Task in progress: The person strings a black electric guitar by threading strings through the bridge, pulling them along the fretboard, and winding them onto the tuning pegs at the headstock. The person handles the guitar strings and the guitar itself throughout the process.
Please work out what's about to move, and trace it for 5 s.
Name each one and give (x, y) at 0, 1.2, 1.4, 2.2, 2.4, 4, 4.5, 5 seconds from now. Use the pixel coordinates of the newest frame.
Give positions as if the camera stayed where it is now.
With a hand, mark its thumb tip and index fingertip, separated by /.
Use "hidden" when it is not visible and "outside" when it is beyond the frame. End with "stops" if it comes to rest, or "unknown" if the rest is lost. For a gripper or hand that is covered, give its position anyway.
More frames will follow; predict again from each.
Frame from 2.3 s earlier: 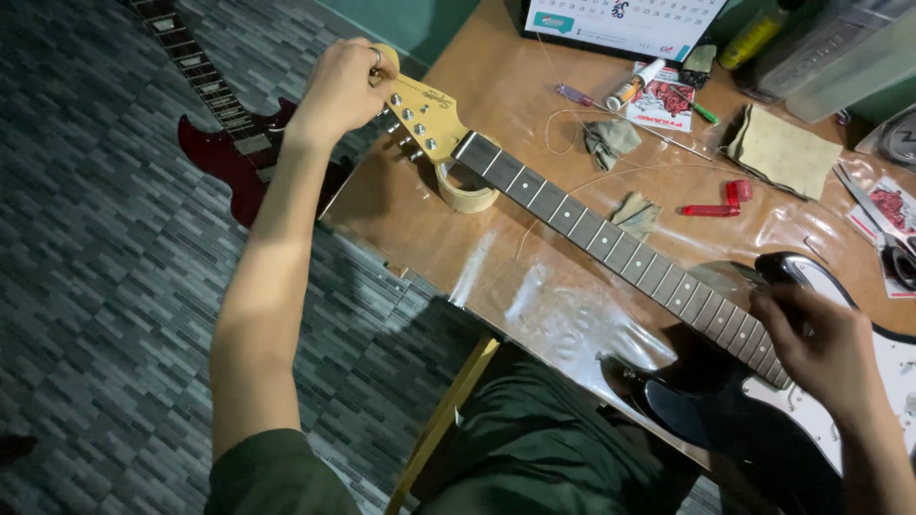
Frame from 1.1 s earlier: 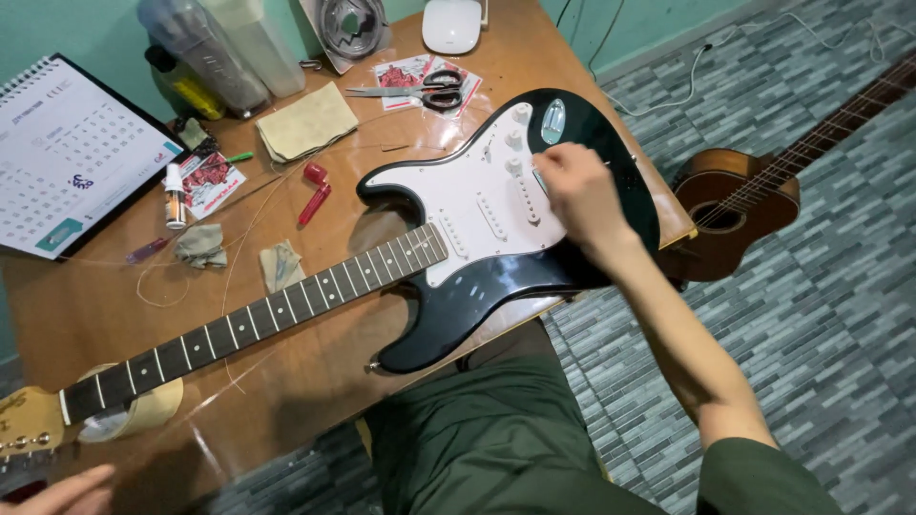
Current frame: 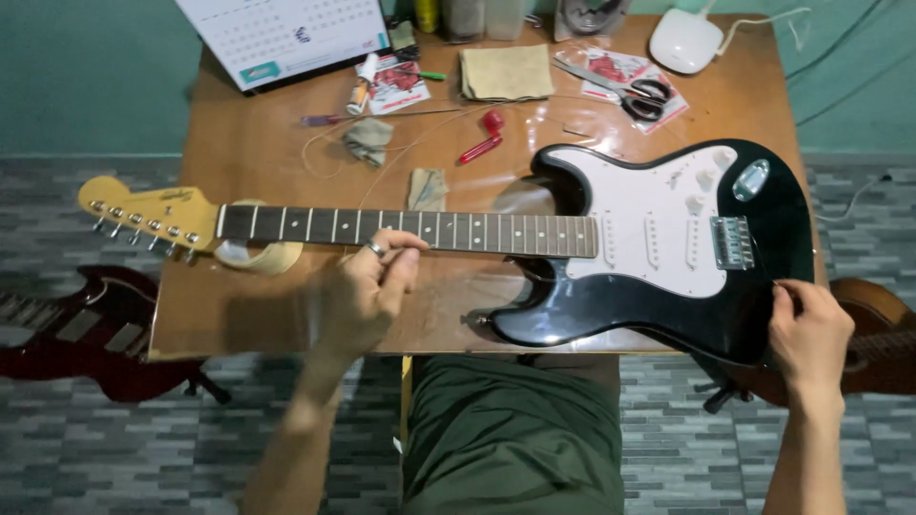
thin metal guitar string: (601, 293) (713, 347) (707, 348) (721, 358) (717, 350) (718, 356) (614, 358) (601, 329)
left hand: (412, 257)/(426, 251) (583, 426)/(625, 413) (585, 436)/(625, 415) (583, 432)/(586, 423) (564, 409)/(570, 404) (545, 448)/(549, 453) unknown
right hand: (783, 290)/(776, 284) (610, 405)/(608, 386) (607, 407)/(610, 390) (607, 406)/(579, 390) (593, 394)/(573, 375) (663, 374)/(628, 338) (763, 302)/(752, 290) (809, 227)/(803, 227)

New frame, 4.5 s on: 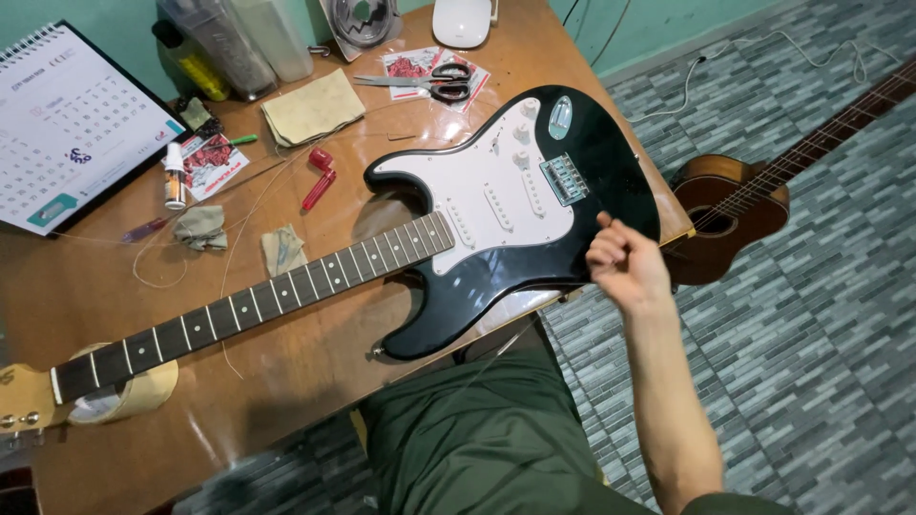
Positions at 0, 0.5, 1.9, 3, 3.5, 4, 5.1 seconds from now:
thin metal guitar string: (522, 326) (510, 302) (495, 279) (313, 380) hidden hidden (201, 26)
right hand: (614, 221)/(601, 214) (627, 139)/(622, 142) (585, 156)/(582, 153) (571, 183)/(561, 182) unknown

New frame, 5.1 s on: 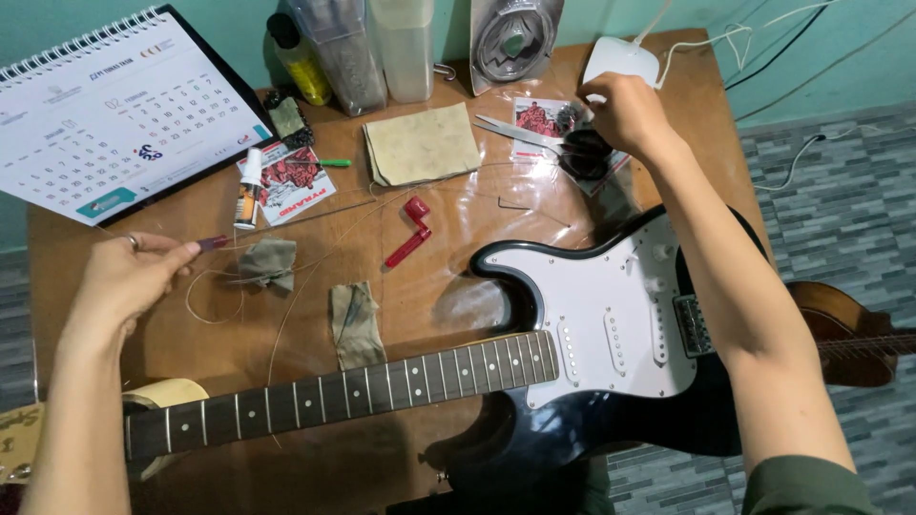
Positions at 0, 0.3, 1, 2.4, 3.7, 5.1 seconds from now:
thin metal guitar string: (394, 193) (387, 226) stops
red and white string packet: (541, 126) (541, 126) (575, 88) (431, 196) (407, 174) (351, 233)
red and white string packet: (598, 164) (598, 164) (598, 164) (598, 164) (428, 176) (346, 223)
left hand: (196, 249)/(185, 253) (199, 276)/(190, 275) (214, 251)/(201, 242) (416, 191)/(399, 208) (402, 174)/(392, 167) (286, 185)/(270, 171)
right hand: (597, 106)/(578, 100) (588, 111)/(577, 105) (604, 113)/(611, 108) (604, 69)/(595, 49) (418, 184)/(425, 168) (340, 210)/(338, 202)

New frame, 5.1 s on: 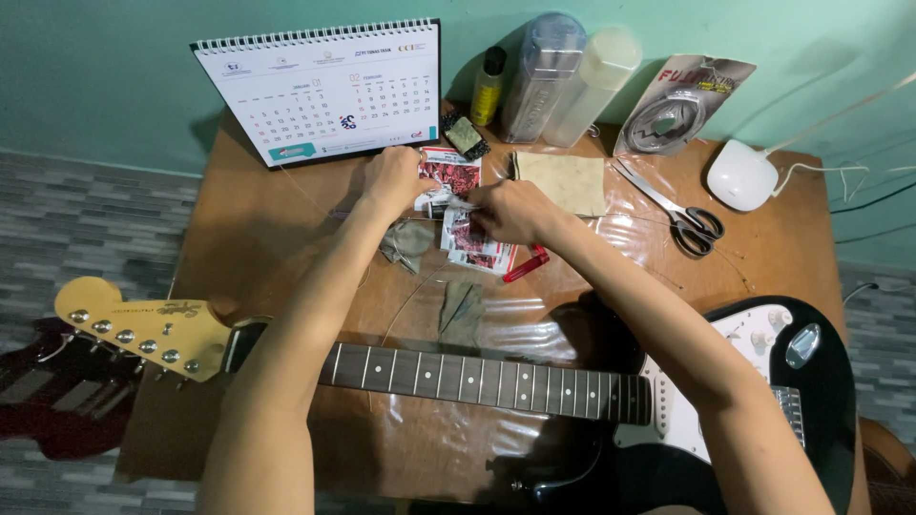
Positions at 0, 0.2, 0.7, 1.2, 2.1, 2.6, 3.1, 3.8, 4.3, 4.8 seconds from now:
red and white string packet: (479, 246) (482, 250) (487, 225) (504, 177) (615, 226) (654, 235) (647, 241) (645, 265) (788, 249) (787, 223)
red and white string packet: (475, 236) (478, 239) (484, 220) (504, 177) (613, 225) (677, 258) (654, 258) (646, 270) (788, 249) (787, 223)
red and white string packet: (449, 175) (448, 177) (432, 143) (496, 170) (623, 229) (648, 244) (645, 247) (651, 267) (789, 249) (787, 223)
left hand: (432, 189)/(421, 173) (428, 181)/(424, 171) (408, 141)/(410, 95) (496, 145)/(512, 92) (635, 224)/(617, 225) (666, 246)/(661, 276) (619, 241)/(605, 289) (647, 248)/(632, 199) (651, 279)/(643, 260) (432, 435)/(434, 408)
right hand: (478, 223)/(477, 216) (478, 226)/(478, 221) (491, 215)/(494, 205) (539, 165)/(535, 149) (620, 230)/(690, 180) (684, 249)/(705, 221) (682, 259)/(689, 251) (688, 255)/(673, 269) (799, 255)/(804, 261) (796, 210)/(817, 205)

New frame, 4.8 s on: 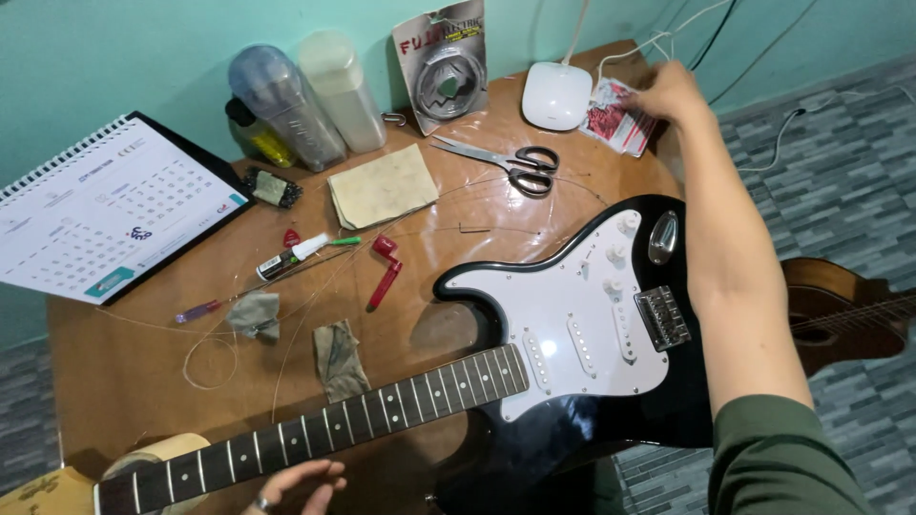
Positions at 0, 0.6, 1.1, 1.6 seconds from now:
left hand: (334, 485)/(332, 458) (313, 500)/(315, 489) outside (299, 499)/(300, 490)
right hand: (621, 102)/(640, 86) (611, 126)/(618, 114) (626, 296)/(642, 258) (372, 382)/(371, 359)

